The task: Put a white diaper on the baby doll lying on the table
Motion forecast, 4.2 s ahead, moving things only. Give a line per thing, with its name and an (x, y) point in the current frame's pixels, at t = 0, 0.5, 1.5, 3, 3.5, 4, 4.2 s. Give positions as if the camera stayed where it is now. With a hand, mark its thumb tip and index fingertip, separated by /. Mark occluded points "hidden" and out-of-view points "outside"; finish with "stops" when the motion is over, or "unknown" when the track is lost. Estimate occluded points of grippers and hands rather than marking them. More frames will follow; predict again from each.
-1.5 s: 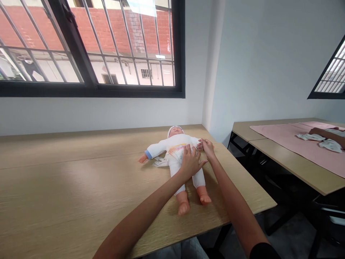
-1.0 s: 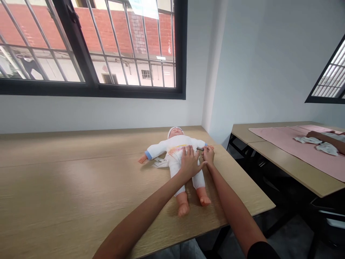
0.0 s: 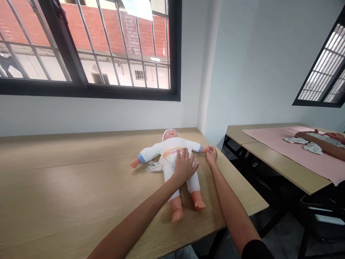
right hand: (208, 149)/(208, 147) (206, 149)/(206, 147) (199, 150)/(204, 147) (205, 147)/(206, 149) (207, 146)/(207, 148) (207, 147)/(207, 148) (204, 148)/(204, 147)

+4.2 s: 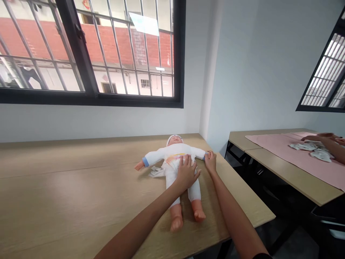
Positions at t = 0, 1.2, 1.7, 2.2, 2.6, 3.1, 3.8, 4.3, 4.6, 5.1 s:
left hand: (200, 170)/(195, 163) (161, 153)/(163, 154) (149, 176)/(153, 173) (152, 170)/(153, 170) (151, 172)/(150, 171) (154, 163)/(147, 165) (158, 158)/(156, 158) unknown
right hand: (206, 154)/(207, 153) (207, 154)/(207, 153) (209, 153)/(209, 152) (209, 153)/(209, 153) (209, 154)/(209, 153) (209, 154)/(209, 153) (204, 152)/(205, 150) (161, 166)/(162, 163) (165, 161)/(165, 160) (165, 160)/(165, 160)

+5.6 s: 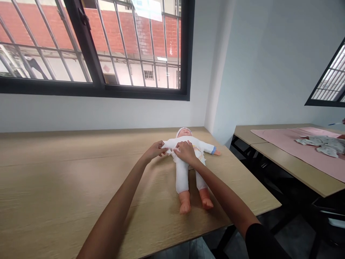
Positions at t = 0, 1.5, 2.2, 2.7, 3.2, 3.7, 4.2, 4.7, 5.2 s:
left hand: (170, 149)/(166, 149) (186, 149)/(183, 150) (187, 150)/(180, 150) (185, 150)/(181, 150) (185, 150)/(183, 150) (185, 149)/(183, 148) stops
right hand: (175, 149)/(176, 149) (194, 150)/(196, 143) (205, 150)/(203, 151) (204, 151)/(202, 152) (203, 151)/(202, 152) (204, 151)/(202, 152) (203, 147)/(202, 148) (199, 149)/(195, 146) (198, 149)/(195, 145)

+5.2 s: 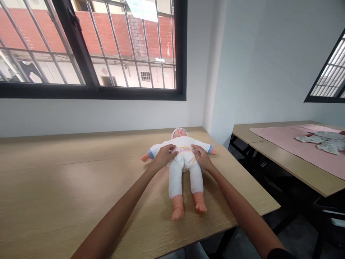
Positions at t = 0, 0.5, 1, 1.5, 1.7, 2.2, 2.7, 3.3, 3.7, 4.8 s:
left hand: (178, 151)/(177, 148) (177, 154)/(176, 149) (178, 153)/(174, 153) (179, 152)/(173, 152) (178, 152)/(176, 150) (177, 152)/(174, 152) (177, 150)/(174, 153) (181, 151)/(176, 154) (179, 152)/(177, 154) (149, 160)/(146, 159)
right hand: (193, 150)/(190, 145) (187, 152)/(187, 150) (187, 150)/(188, 151) (185, 148)/(186, 150) (185, 148)/(185, 149) (187, 146)/(192, 149) (188, 147)/(189, 150) (188, 149)/(184, 147) (191, 152)/(185, 147) (214, 148)/(213, 148)

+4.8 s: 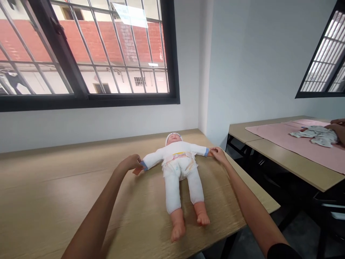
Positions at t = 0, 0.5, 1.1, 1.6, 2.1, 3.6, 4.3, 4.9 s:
left hand: (144, 168)/(140, 167) (153, 163)/(147, 160) (147, 164)/(146, 159) (146, 159)/(148, 163) unknown
right hand: (211, 151)/(210, 150) (204, 156)/(203, 151) (205, 154)/(206, 151) (207, 155)/(205, 152) (207, 155)/(206, 152) (209, 153)/(208, 152) (211, 152)/(209, 151) (206, 153)/(206, 153)

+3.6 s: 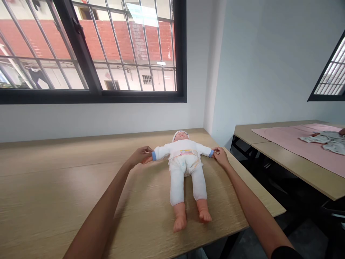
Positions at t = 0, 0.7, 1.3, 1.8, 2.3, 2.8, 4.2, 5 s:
left hand: (153, 154)/(153, 154) (147, 156)/(147, 155) (154, 158)/(150, 157) (157, 159)/(150, 158) stops

